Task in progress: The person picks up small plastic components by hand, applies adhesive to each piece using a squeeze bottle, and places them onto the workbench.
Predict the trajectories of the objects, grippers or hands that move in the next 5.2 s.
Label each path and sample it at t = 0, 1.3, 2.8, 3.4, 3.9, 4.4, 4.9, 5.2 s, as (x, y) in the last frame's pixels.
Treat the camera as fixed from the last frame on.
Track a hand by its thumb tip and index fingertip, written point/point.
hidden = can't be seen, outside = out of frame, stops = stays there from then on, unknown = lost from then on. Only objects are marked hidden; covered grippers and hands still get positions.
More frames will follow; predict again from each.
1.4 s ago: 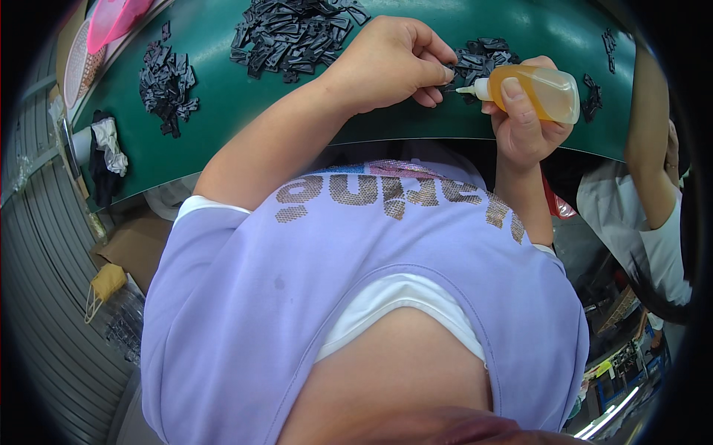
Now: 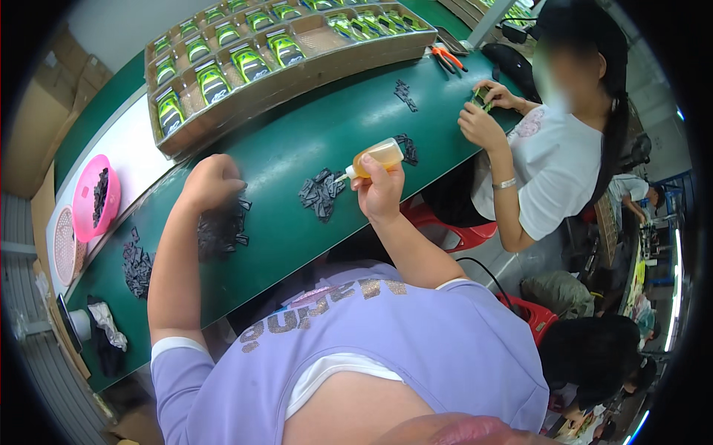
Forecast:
squeeze bottle of amber glue: (375, 159) (349, 172) (346, 179) (380, 152) (381, 155) (347, 178) stops
small black plastic piece: hidden hidden hidden hidden (270, 203) (309, 207) stops
left hand: (237, 184)/(231, 175) (311, 208)/(312, 201) (309, 207)/(309, 199) (252, 224)/(239, 219) (269, 208)/(265, 200) (308, 210)/(306, 203) unknown
right hand: (369, 155)/(369, 151) (333, 175)/(335, 168) (336, 183)/(334, 175) (380, 146)/(370, 144) (380, 153)/(368, 146) (333, 183)/(334, 174) stops

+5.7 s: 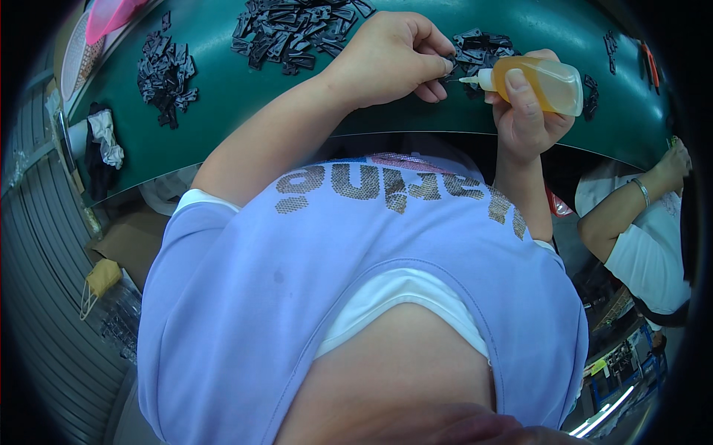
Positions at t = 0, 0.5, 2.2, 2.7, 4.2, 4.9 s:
squeeze bottle of amber glue: (535, 86) (527, 83) (611, 171) (553, 92) (484, 38) (476, 45)
right hand: (515, 78)/(518, 64) (501, 76)/(511, 60) (613, 177)/(604, 150) (550, 91)/(542, 58) (453, 31)/(463, 19) (445, 43)/(454, 30)

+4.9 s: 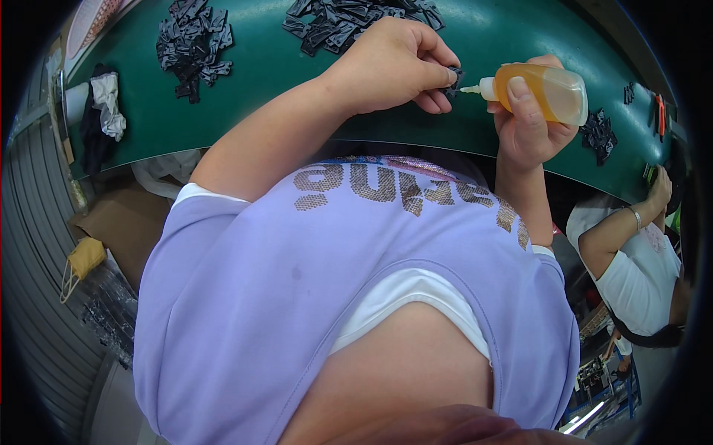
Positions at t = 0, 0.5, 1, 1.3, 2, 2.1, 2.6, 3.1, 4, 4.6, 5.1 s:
squeeze bottle of amber glue: (539, 93) (534, 94) (602, 103) (598, 100) (586, 86) (585, 85) (583, 83) (585, 89) (563, 96) (575, 100) (551, 101)
medium heap of black plastic pieces: (194, 46) (194, 46) (194, 46) (194, 46) (202, 38) (211, 18) (217, 6) stops
small black plastic piece: (452, 81) (453, 82) (505, 60) (514, 28) stops
left hand: (455, 74)/(454, 70) (457, 76)/(456, 72) (499, 63)/(502, 50) outside (245, 57)/(219, 11) (250, 33)/outside outside (403, 24)/(410, 1) (468, 76)/(468, 66) stops
right hand: (513, 83)/(523, 73) (507, 82)/(515, 72) (616, 106)/(602, 88) (608, 102)/(594, 83) (593, 87)/(578, 67) (591, 83)/(576, 66) (586, 80)/(575, 66) (586, 89)/(575, 68) (542, 79)/(552, 71) (560, 86)/(566, 81) (530, 89)/(538, 77)

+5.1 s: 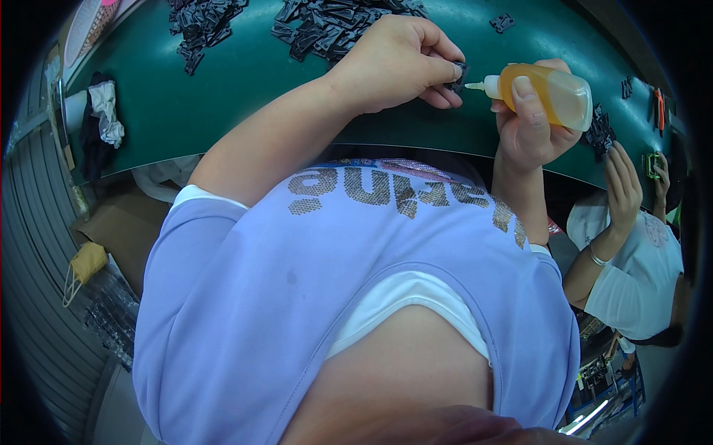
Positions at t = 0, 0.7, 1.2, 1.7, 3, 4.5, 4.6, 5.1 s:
squeeze bottle of amber glue: (544, 96) (594, 106) (595, 101) (587, 89) (552, 83) (539, 85) stops
small black plastic piece: (458, 77) (465, 68) (523, 33) stops
left hand: (459, 69)/(460, 63) (463, 69)/(466, 62) (448, 2)/outside outside (458, 74)/(456, 62) unknown
right hand: (521, 84)/(529, 72) (592, 99)/(586, 84) (599, 102)/(586, 78) (588, 86)/(578, 67) (529, 73)/(543, 60) (516, 81)/(530, 59) (517, 80)/(529, 59) (524, 83)/(532, 61)

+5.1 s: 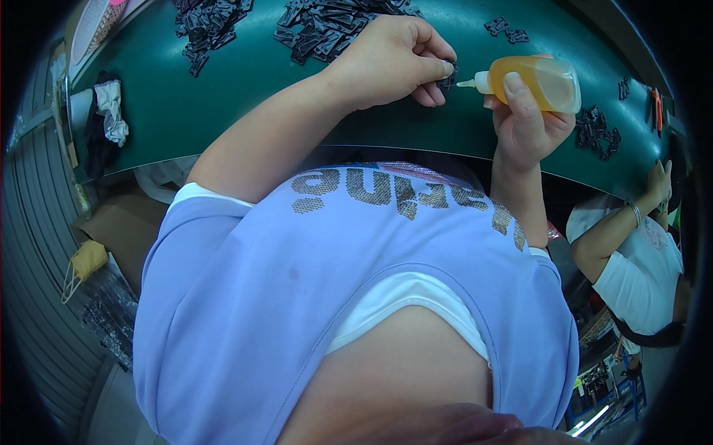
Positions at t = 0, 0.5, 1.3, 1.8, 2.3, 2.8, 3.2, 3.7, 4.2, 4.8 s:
squeeze bottle of amber glue: (534, 85) (578, 91) (583, 89) (577, 87) (545, 85) (541, 81) (555, 88) (528, 91) (581, 93) (585, 97)
small black plastic piece: (448, 76) (449, 74) (492, 8) stops
small black plastic piece: hidden hidden hidden hidden (449, 78) (450, 78) (449, 83) (449, 83) (450, 75) (475, 16)
left hand: (451, 67)/(451, 61) (452, 63)/(453, 56) outside (399, 2)/outside (451, 78)/(452, 70) (450, 80)/(452, 70) (451, 77)/(452, 70) (451, 76)/(453, 70) (452, 74)/(457, 63) outside
right hand: (516, 83)/(525, 62) (568, 88)/(567, 72) (584, 91)/(570, 71) (578, 88)/(567, 65) (527, 74)/(534, 65) (520, 73)/(533, 62) (539, 81)/(546, 67) (503, 88)/(521, 60) (577, 94)/(569, 74) (588, 99)/(574, 76)

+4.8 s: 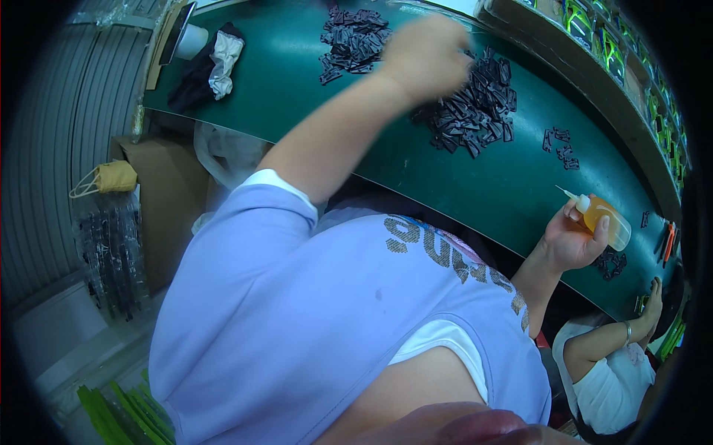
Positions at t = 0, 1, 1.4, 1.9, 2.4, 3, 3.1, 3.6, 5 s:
squeeze bottle of amber glue: (605, 221) (596, 219) (594, 218) (577, 214) (575, 211) (575, 215) (567, 213) (560, 210) (595, 222)
left hand: (471, 67)/(465, 53) (515, 199)/(507, 186) (514, 178)/(523, 174) (513, 180)/(513, 177) (511, 182)/(512, 178) (513, 179)/(514, 175) (513, 179)/(512, 176) (514, 181)/(513, 176) (343, 2)/(328, 0)
right hand: (606, 224)/(602, 203) (592, 221)/(595, 197) (587, 221)/(594, 197) (563, 205)/(575, 196) (561, 198)/(574, 191) (559, 209)/(573, 195) (549, 207)/(564, 195) (542, 202)/(556, 192) (591, 221)/(590, 200)

